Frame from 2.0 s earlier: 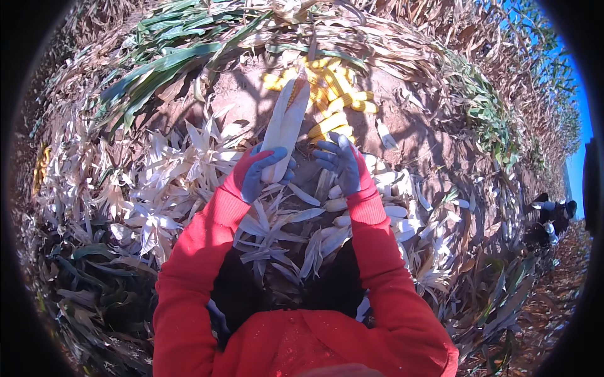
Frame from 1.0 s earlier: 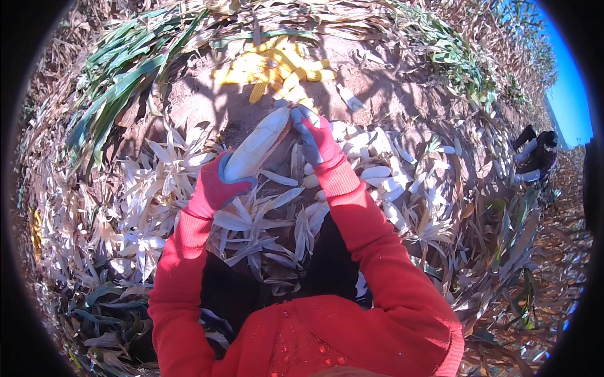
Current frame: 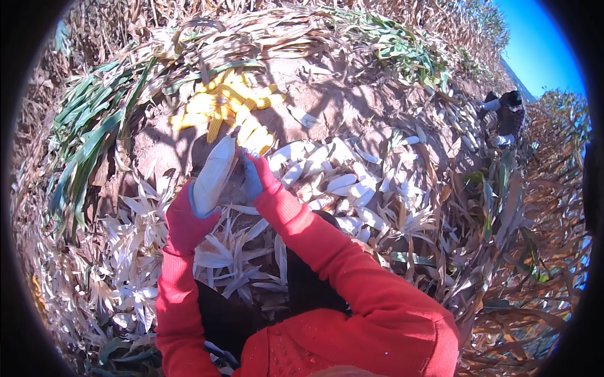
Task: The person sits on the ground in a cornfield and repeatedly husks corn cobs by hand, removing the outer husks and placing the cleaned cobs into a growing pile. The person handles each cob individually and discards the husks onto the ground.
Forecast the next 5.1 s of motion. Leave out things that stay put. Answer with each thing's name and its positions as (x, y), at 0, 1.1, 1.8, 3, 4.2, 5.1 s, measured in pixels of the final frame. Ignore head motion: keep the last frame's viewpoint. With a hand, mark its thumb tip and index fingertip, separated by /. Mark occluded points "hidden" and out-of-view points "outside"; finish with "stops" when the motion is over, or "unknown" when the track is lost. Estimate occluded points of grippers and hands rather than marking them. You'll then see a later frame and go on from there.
ear of corn: (214, 174) (221, 199) (224, 199) (214, 220) (193, 211) (244, 177)
left hand: (218, 214)/(194, 181) (216, 205)/(229, 206) (221, 204)/(232, 201) (183, 184)/(196, 185) (163, 189)/(180, 183) (215, 209)/(210, 188)
right hand: (240, 152)/(232, 153) (219, 187)/(207, 199) (222, 185)/(213, 204) (212, 237)/(203, 226) (202, 243)/(206, 218) (238, 172)/(233, 176)

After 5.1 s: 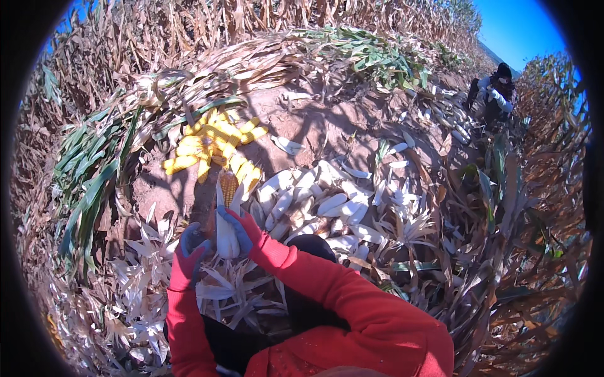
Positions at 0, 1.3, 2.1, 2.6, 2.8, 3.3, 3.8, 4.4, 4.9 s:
ear of corn: (227, 213) (198, 230) (219, 224) (202, 219) (186, 223) (146, 230) (183, 222) (184, 225) (202, 226)
left hand: (205, 245)/(199, 227) (205, 250)/(205, 241) (226, 254)/(213, 234) (215, 249)/(201, 235) (189, 234)/(202, 232) (151, 227)/(159, 224) (189, 237)/(185, 228) (190, 237)/(189, 231) (208, 252)/(197, 234)
right hand: (221, 210)/(218, 213) (209, 219)/(203, 220) (219, 201)/(212, 203) (226, 195)/(222, 191) (226, 193)/(215, 194) (193, 272)/(200, 282) (205, 226)/(203, 222) (204, 231)/(201, 225) (204, 227)/(202, 215)

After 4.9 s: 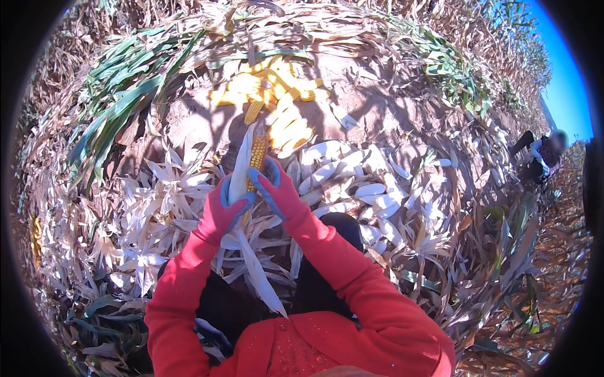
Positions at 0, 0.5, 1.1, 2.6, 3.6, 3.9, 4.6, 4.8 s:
ear of corn: (250, 170) (254, 176) (220, 154) (239, 185) (276, 169) (263, 175) (254, 184) (251, 186)
left hand: (248, 200)/(240, 177) (253, 204)/(244, 179) (225, 173)/(218, 159) (189, 160)/(214, 155) (257, 193)/(235, 159) (264, 220)/(252, 191) (254, 227)/(238, 197) (249, 229)/(234, 198)
right hand: (254, 172)/(254, 158) (273, 165)/(267, 161) (246, 177)/(239, 172) (224, 215)/(217, 203) (283, 156)/(284, 147) (268, 164)/(266, 154) (290, 149)/(269, 148) (270, 156)/(264, 150)

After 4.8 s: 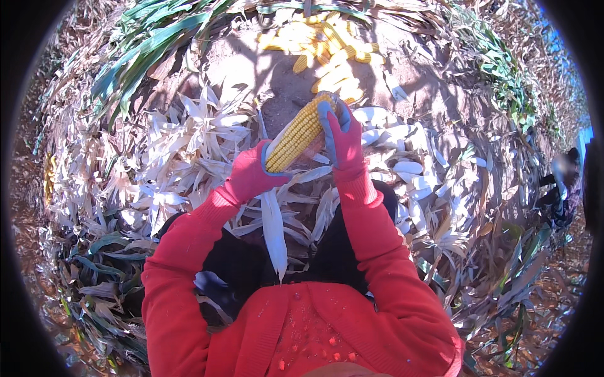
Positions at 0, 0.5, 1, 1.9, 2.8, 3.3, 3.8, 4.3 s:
ear of corn: (299, 134) (300, 137) (296, 138) (300, 140) (258, 128) (192, 111) (231, 103) (258, 122)
left hand: (286, 180)/(275, 144) (283, 182)/(273, 145) (281, 185)/(270, 152) (283, 182)/(276, 147) (276, 135)/(262, 107) (184, 89)/(193, 81) (243, 91)/(224, 82) (251, 90)/(256, 84)
right hand: (329, 105)/(321, 99) (348, 103)/(323, 102) (317, 123)/(326, 98) (344, 112)/(328, 108) (308, 113)/(294, 115) (266, 156)/(260, 172) (269, 145)/(285, 113) (257, 169)/(259, 137)

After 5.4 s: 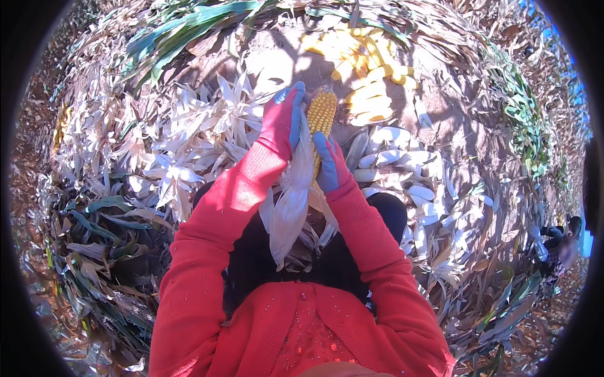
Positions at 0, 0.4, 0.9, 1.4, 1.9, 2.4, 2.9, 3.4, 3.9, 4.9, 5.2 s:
ear of corn: (317, 132) (336, 129) (386, 120) (326, 134) (293, 137) (294, 141) (304, 135) (303, 176) (296, 248) (293, 237) (291, 270)
left hand: (293, 86)/(305, 96) (275, 78)/(282, 75) (236, 60)/(245, 64) (302, 87)/(322, 99) (294, 89)/(302, 97) (311, 124)/(307, 106) (311, 139)/(314, 112) (313, 140)/(329, 138) (320, 218)/(326, 223) (309, 243)/(300, 221) (310, 240)/(306, 216)
right hand: (315, 137)/(301, 127) (341, 120)/(337, 113) (395, 119)/(398, 112) (307, 153)/(339, 111) (285, 168)/(290, 136) (350, 126)/(354, 101) (346, 127)/(346, 113) (348, 140)/(370, 110) (337, 181)/(312, 174) (288, 216)/(282, 207) (295, 216)/(290, 242)

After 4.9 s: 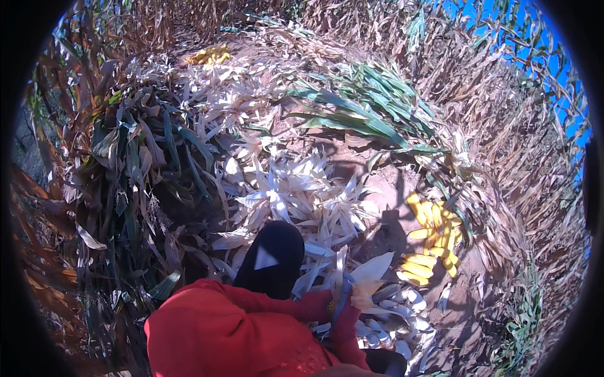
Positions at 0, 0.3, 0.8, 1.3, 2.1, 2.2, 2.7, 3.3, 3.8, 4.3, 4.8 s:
ear of corn: (330, 305) (314, 321) (329, 292) (381, 261) (400, 267) (395, 262) (385, 245) (376, 262) (370, 279) (357, 274) (347, 281)
left hand: (334, 317)/(339, 301) (337, 315)/(344, 301) (349, 289)/(359, 274) (404, 226)/(402, 242) (380, 190)/(378, 192) (402, 226)/(398, 221) (404, 228)/(403, 226) (390, 265)/(398, 252) (394, 271)/(400, 272) (386, 261)/(390, 267) (370, 277)/(378, 277)
right hand: (346, 290)/(344, 283) (363, 290)/(342, 302) (431, 302)/(411, 319) (373, 277)/(374, 261) (395, 266)/(393, 264) (388, 261)/(394, 258) (363, 261)/(373, 256) (437, 263)/(438, 247) (386, 265)/(399, 251) (382, 263)/(406, 244) (377, 266)/(382, 255)

